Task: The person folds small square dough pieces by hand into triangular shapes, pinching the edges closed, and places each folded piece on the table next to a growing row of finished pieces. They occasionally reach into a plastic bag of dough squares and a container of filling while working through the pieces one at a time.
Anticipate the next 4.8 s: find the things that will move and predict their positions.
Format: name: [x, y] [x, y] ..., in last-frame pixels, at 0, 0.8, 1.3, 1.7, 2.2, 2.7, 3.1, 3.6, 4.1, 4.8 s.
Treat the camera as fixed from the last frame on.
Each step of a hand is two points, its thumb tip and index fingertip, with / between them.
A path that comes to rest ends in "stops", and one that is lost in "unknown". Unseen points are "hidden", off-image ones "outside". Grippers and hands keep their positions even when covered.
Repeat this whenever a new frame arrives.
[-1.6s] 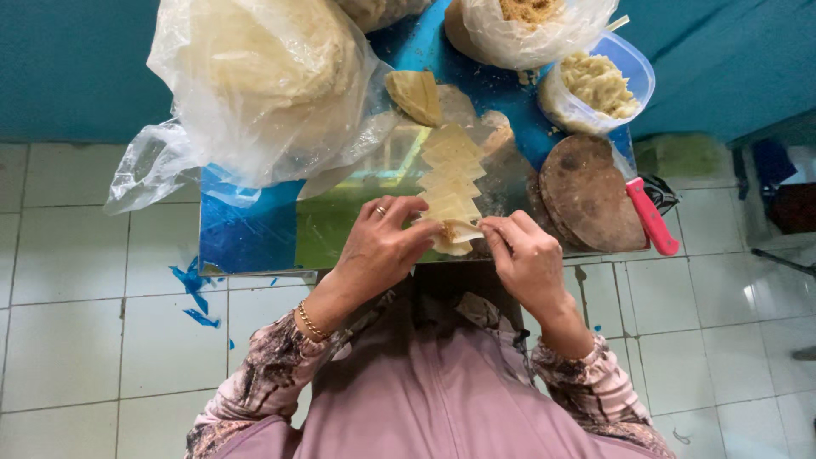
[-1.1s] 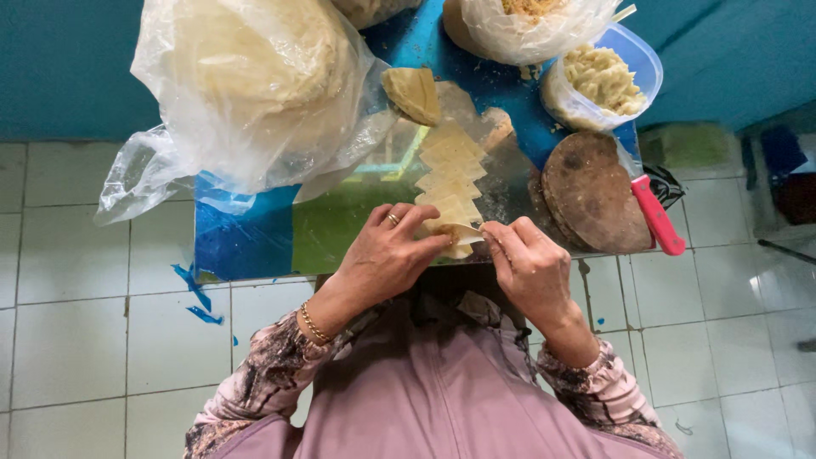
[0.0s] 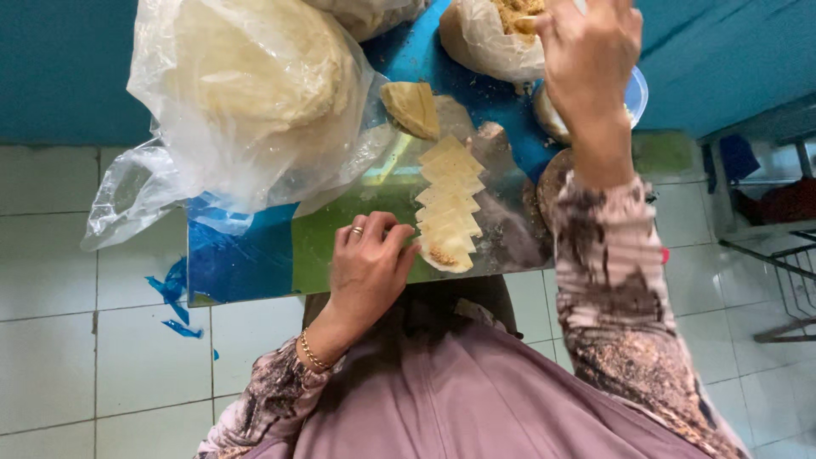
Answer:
left hand: [416, 247]/[409, 236] [429, 252]/[426, 248] [422, 266]/[433, 256] [424, 255]/[431, 249] [435, 240]/[432, 236] [427, 225]/[428, 220] [443, 279]/[439, 272] [446, 262]/[440, 261] [440, 275]/[435, 271] [434, 281]/[441, 272]

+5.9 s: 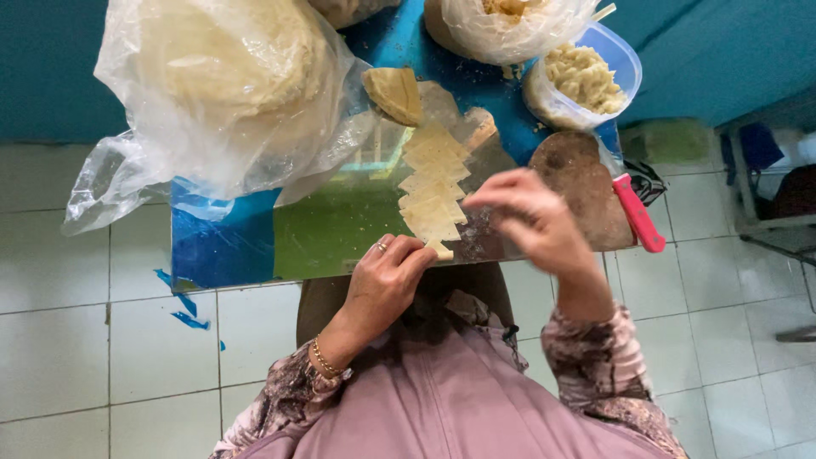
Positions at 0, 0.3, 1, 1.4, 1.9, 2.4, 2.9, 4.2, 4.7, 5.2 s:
thin dough wrapper with filling: [440, 250] [436, 246] [403, 255] [408, 254] [422, 221] hidden hidden hidden hidden hidden
left hand: [424, 263]/[431, 255] [421, 264]/[431, 252] [391, 252]/[391, 243] [398, 246]/[397, 238] [417, 226]/[410, 220] [398, 95]/[389, 71] [386, 89]/[398, 63] [381, 106]/[390, 76] [372, 104]/[378, 73] [385, 114]/[396, 88]
right hand: [507, 217]/[488, 196] [466, 251]/[431, 241] [414, 257]/[412, 250] [421, 251]/[420, 241] [430, 236]/[427, 214] [449, 10]/outside outside outside [403, 73]/[403, 66] [442, 56]/[436, 49]

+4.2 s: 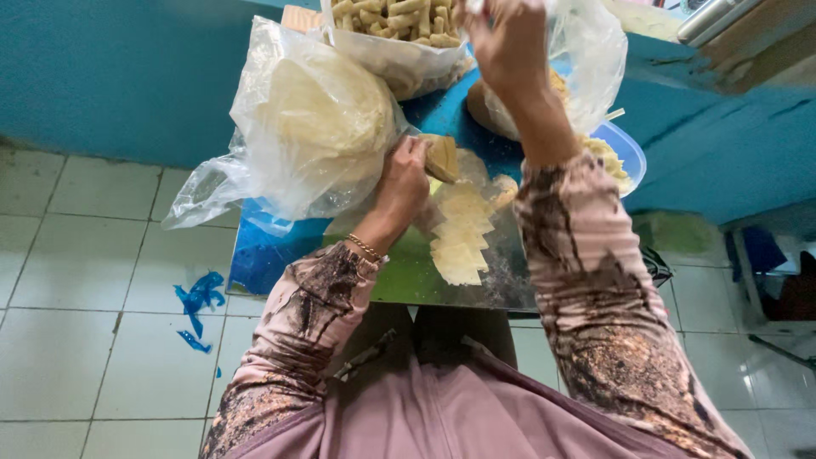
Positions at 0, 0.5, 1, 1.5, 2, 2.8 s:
thin pale dough wrapper: hidden hidden [468, 133] [485, 243] [471, 266] [460, 264]
left hand: [417, 165]/[428, 142] [410, 162]/[418, 139] [419, 172]/[432, 152] [467, 231]/[471, 211] [472, 287]/[475, 273] [444, 283]/[445, 274]
right hand: [449, 58]/[459, 57] [439, 141]/[440, 135] [474, 131]/[470, 126] [502, 246]/[493, 235] [494, 264]/[488, 258] [457, 296]/[454, 278]

